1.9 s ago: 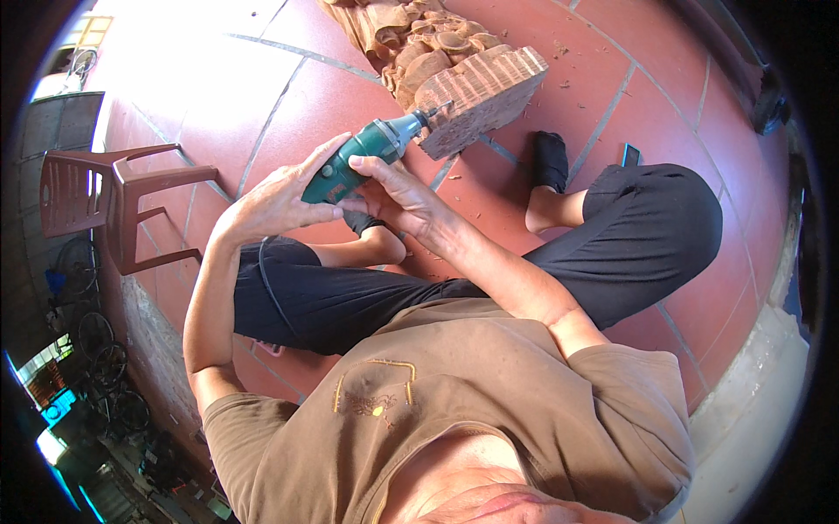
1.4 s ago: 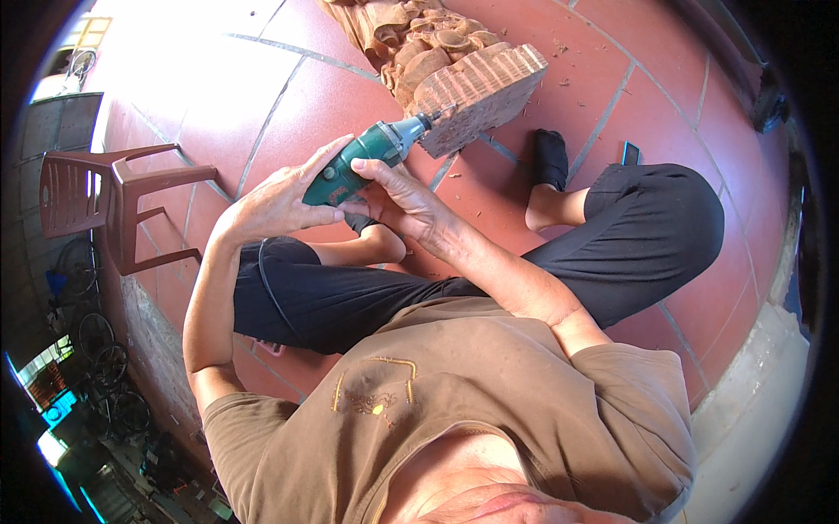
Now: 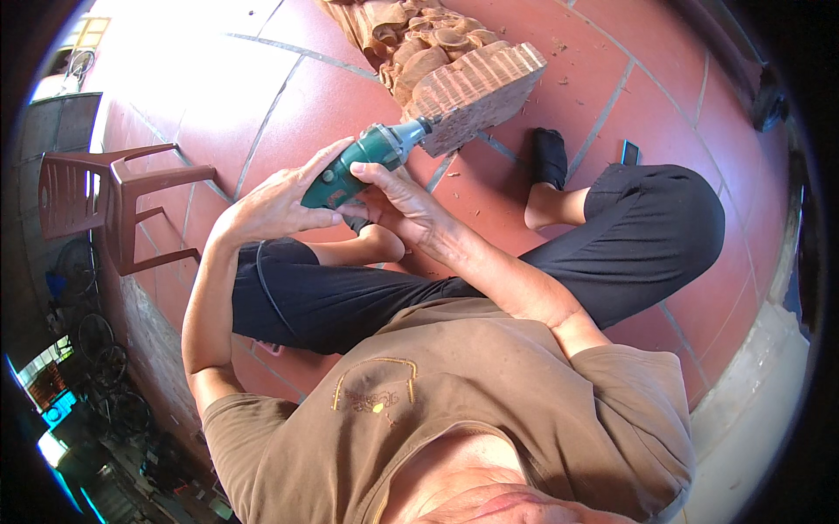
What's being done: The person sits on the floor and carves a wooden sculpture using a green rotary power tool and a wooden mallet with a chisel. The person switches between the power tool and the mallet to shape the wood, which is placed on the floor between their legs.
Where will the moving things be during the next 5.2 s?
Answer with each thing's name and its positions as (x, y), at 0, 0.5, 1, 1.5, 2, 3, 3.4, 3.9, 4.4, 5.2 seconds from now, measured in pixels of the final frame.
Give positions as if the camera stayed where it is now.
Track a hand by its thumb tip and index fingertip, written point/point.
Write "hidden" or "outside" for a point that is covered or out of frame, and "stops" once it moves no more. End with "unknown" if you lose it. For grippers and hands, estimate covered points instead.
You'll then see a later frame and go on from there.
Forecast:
green rotary power tool: (363, 161) (363, 163) (361, 159) (359, 152) (357, 146) (356, 146) (357, 146) (358, 148) (354, 142) (352, 138)
left hand: (335, 221)/(349, 138) (335, 223)/(349, 142) (337, 219)/(346, 137) (338, 214)/(343, 133) (333, 208)/(338, 129) (328, 210)/(339, 128) (335, 207)/(340, 128) (339, 208)/(342, 128) (336, 202)/(338, 124) (333, 199)/(333, 122)
right hand: (353, 169)/(346, 154) (354, 172)/(350, 147) (353, 164)/(343, 154) (351, 158)/(340, 148) (347, 152)/(339, 144) (347, 153)/(338, 143) (348, 151)/(338, 144) (349, 154)/(340, 146) (346, 147)/(337, 142) (344, 142)/(335, 139)

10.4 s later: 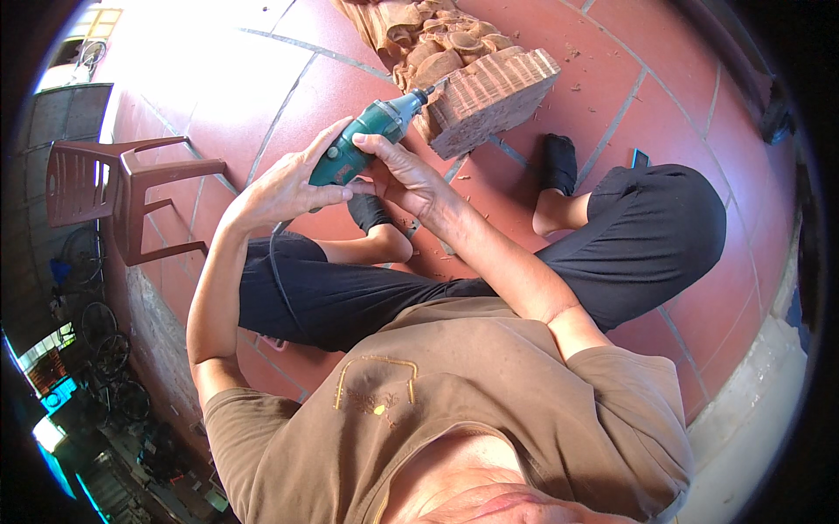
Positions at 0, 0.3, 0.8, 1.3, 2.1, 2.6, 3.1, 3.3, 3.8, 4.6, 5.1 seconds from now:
green rotary power tool: (366, 135) (365, 133) (366, 137) (364, 136) (363, 137) (367, 141) (371, 150) (370, 146) (365, 135) (371, 152) (375, 163)
left hand: (347, 193)/(349, 117) (346, 191)/(348, 115) (349, 197)/(349, 120) (349, 196)/(347, 119) (349, 195)/(346, 118) (346, 203)/(350, 125) (348, 210)/(354, 131) (347, 207)/(354, 128) (348, 195)/(349, 118) (340, 215)/(354, 135) (340, 222)/(361, 138)
right hand: (357, 138)/(348, 137) (357, 136)/(348, 134) (357, 140)/(348, 136) (356, 138)/(346, 137) (356, 138)/(346, 136) (359, 146)/(349, 141) (361, 155)/(352, 146) (361, 150)/(351, 144) (357, 140)/(349, 135) (361, 156)/(352, 146) (366, 168)/(358, 151)

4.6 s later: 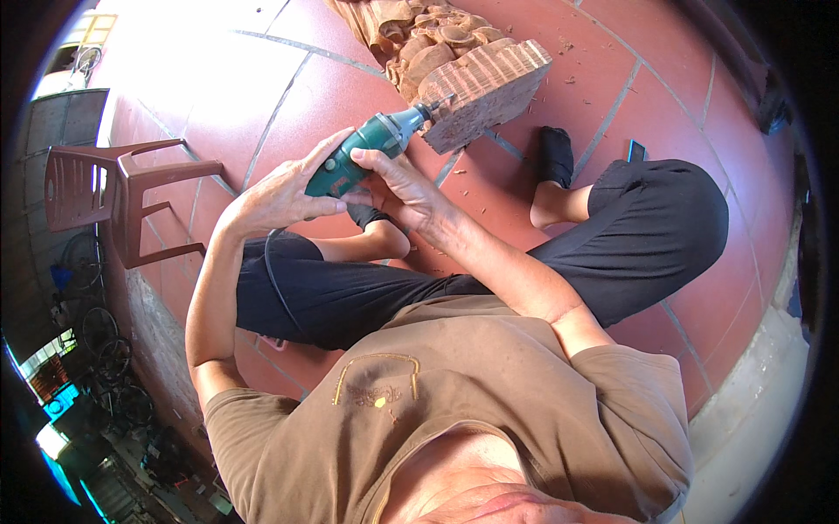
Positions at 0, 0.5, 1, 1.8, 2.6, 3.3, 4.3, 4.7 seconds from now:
right hand: (355, 152)/(347, 143) (360, 164)/(353, 148) (352, 171)/(347, 157) (349, 170)/(340, 161) (345, 153)/(336, 147) (353, 166)/(341, 157) (346, 153)/(337, 146) (348, 154)/(337, 146)

